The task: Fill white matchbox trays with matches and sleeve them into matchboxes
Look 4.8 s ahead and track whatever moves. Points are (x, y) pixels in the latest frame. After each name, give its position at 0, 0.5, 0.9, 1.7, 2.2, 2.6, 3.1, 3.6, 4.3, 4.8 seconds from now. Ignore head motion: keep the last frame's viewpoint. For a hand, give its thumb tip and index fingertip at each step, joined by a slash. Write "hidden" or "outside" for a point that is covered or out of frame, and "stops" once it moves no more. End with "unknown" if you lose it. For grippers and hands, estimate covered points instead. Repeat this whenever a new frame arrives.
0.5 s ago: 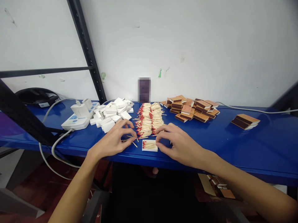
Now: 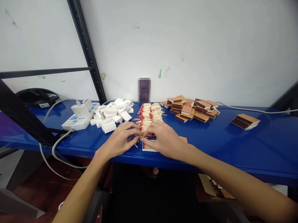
red-tipped match: (141, 136) (142, 133) (153, 139) hidden hidden hidden hidden hidden hidden hidden
red-tipped match: hidden hidden hidden hidden hidden hidden (134, 137) (136, 136) (144, 135) (149, 143)
left hand: (139, 136)/(142, 137) (138, 135)/(143, 134) (136, 132)/(142, 131) (135, 135)/(138, 135) (137, 137)/(137, 141) (136, 135)/(136, 138) (132, 134)/(133, 135) (132, 134)/(131, 137) (142, 136)/(140, 136) (120, 141)/(120, 142)
right hand: (142, 138)/(144, 139) (143, 134)/(144, 139) (155, 137)/(157, 141) (156, 142)/(156, 142) (153, 139)/(152, 142) (155, 138)/(153, 142) (150, 139)/(149, 142) (151, 135)/(149, 138) (149, 136)/(149, 139) (151, 145)/(152, 148)

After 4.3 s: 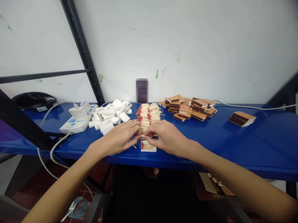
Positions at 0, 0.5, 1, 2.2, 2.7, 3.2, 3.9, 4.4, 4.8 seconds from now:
red-tipped match: (142, 136) (147, 144) hidden hidden hidden hidden hidden hidden hidden
red-tipped match: (125, 140) (125, 140) (142, 138) hidden hidden hidden hidden hidden hidden
red-tipped match: (135, 147) (135, 147) (135, 147) (143, 135) (147, 143) hidden hidden hidden hidden
red-tipped match: (125, 147) (125, 147) (125, 147) (125, 147) (125, 147) (128, 144) (137, 136) (144, 130) (146, 131)
red-tipped match: hidden hidden hidden hidden (126, 141) (126, 141) (136, 134) (144, 129) (146, 131)
left hand: (141, 136)/(139, 137) (119, 142)/(118, 144) (138, 139)/(135, 141) (142, 135)/(142, 138) (121, 151)/(118, 148) (124, 144)/(122, 147) (132, 139)/(130, 137) (139, 128)/(139, 131) (141, 130)/(142, 132)
right hand: (148, 137)/(147, 140) (150, 145)/(150, 148) (145, 139)/(145, 140) (145, 138)/(147, 142) (151, 143)/(153, 145) (148, 144)/(147, 148) (157, 140)/(156, 143) (147, 134)/(144, 132) (150, 134)/(150, 137)

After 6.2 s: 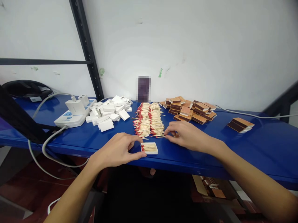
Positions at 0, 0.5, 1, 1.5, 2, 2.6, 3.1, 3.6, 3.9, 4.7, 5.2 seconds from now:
red-tipped match: (161, 138) (161, 137) (157, 142) (160, 133) (158, 136) (159, 135) (150, 150) (148, 150) hidden hidden hidden
red-tipped match: hidden hidden hidden hidden hidden hidden hidden hidden (160, 137) (159, 141) (147, 149)
left hand: (147, 155)/(142, 147) (134, 136)/(143, 137) (143, 151)/(143, 138) (144, 155)/(142, 145) (145, 158)/(142, 149) stops
right hand: (168, 135)/(166, 137) (167, 135)/(169, 138) (165, 142)/(167, 145) (164, 135)/(163, 138) (161, 136)/(161, 137) (164, 135)/(164, 137) (158, 153)/(161, 154) (155, 151)/(156, 154) (170, 137)/(168, 137) (164, 142)/(168, 144) (155, 150)/(159, 153)

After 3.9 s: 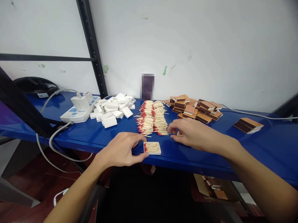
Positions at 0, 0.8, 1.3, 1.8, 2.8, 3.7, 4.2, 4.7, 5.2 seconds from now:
red-tipped match: (163, 134) (162, 138) (150, 146) hidden hidden hidden hidden hidden hidden
red-tipped match: hidden hidden hidden hidden (161, 135) (163, 138) (162, 138) (159, 138) (153, 139)
right hand: (174, 135)/(171, 135) (167, 140)/(171, 142) (158, 148)/(162, 150) (168, 132)/(168, 133) (166, 135)/(165, 136) (168, 139)/(168, 140) (167, 140)/(169, 140) (161, 141)/(163, 141) (156, 142)/(157, 146)

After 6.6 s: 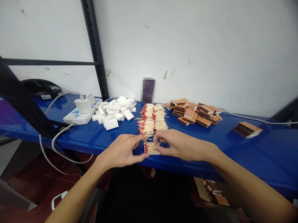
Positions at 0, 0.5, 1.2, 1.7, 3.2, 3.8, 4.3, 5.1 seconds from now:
red-tipped match: hidden (163, 141) (164, 140) (163, 141) (158, 141) (158, 141) (159, 141) (160, 133)
right hand: (158, 148)/(158, 148) (166, 142)/(165, 142) (168, 139)/(168, 141) (167, 140)/(164, 137) (162, 140)/(162, 141) (165, 143)/(164, 144) (165, 144)/(165, 144) (163, 138)/(163, 141)

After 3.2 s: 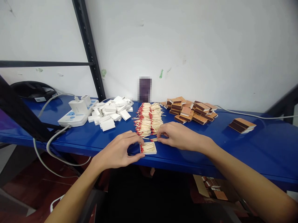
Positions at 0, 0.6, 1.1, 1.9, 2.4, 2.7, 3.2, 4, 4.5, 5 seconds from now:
red-tipped match: (155, 140) (155, 141) (156, 141) (156, 133) hidden hidden hidden hidden hidden hidden
red-tipped match: hidden hidden hidden hidden (155, 137) (155, 137) (152, 138) (149, 138) stops
left hand: (144, 154)/(143, 148) (141, 155)/(141, 147) (142, 155)/(141, 146) (143, 154)/(143, 143) (146, 156)/(146, 139) stops
right hand: (158, 140)/(159, 141) (161, 142)/(161, 143) (162, 143)/(162, 143) (159, 138)/(159, 140) (163, 134)/(165, 138) (162, 134)/(164, 138) (154, 138)/(156, 139) (152, 138)/(157, 140) (154, 139)/(155, 141) (153, 140)/(154, 142)

